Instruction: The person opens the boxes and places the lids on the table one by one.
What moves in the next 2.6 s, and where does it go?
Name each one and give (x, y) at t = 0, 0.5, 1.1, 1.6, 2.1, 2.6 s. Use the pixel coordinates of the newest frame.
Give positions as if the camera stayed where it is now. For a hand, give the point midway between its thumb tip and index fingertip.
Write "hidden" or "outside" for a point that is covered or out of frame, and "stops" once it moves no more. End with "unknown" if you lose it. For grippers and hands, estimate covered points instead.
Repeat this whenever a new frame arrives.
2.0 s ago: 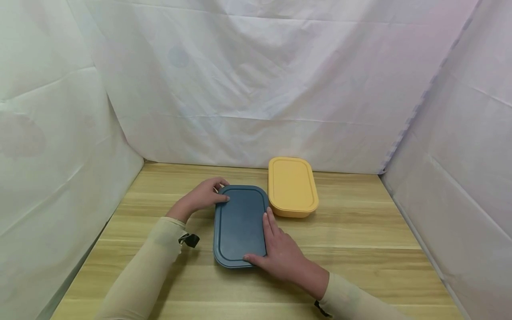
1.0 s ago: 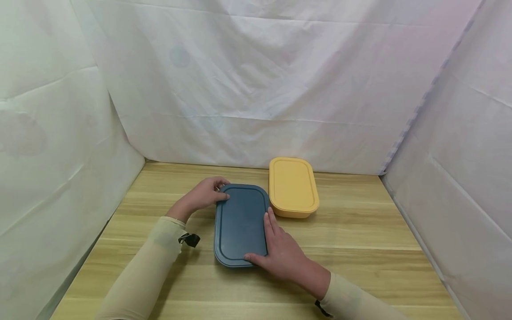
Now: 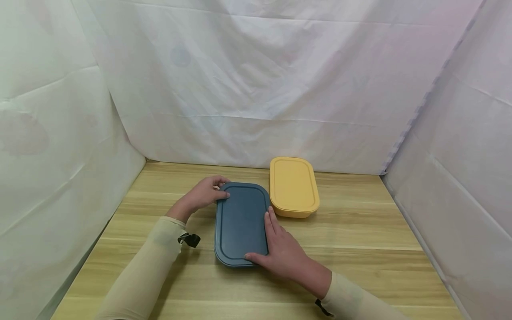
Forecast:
dark blue plastic lid: (243, 223) (243, 223) (243, 222) (243, 221) (240, 220) (229, 217)
left hand: (231, 189) (230, 189) (230, 187) (230, 186) (227, 185) (216, 180)

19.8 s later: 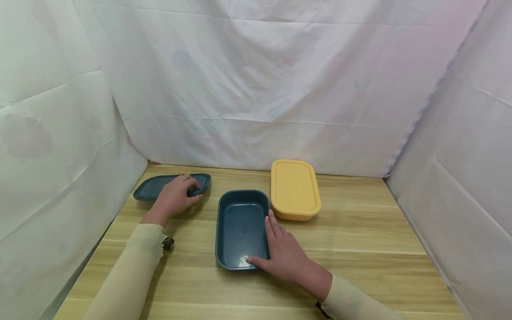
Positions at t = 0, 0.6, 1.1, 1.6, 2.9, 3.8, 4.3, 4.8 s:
left hand: (199, 194) (200, 196) (200, 197) (200, 199) (201, 203) stops

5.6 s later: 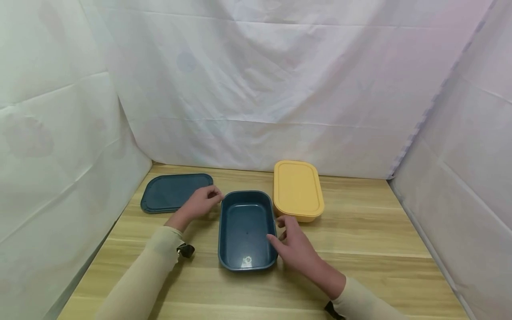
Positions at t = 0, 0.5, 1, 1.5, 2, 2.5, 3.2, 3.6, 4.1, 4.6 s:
dark blue plastic box: (247, 230) (247, 230) (247, 230) (248, 229) (247, 230) (247, 230) (246, 228) (245, 226) (243, 223) (240, 218)
left hand: (222, 198) (224, 198) (225, 198) (225, 200) (226, 199) (226, 198) (224, 197) (222, 194) (221, 192) (218, 187)
right hand: (273, 231) (275, 244) (277, 250) (277, 248) (276, 246) (276, 246) (274, 243) (273, 239) (272, 235) (269, 231)

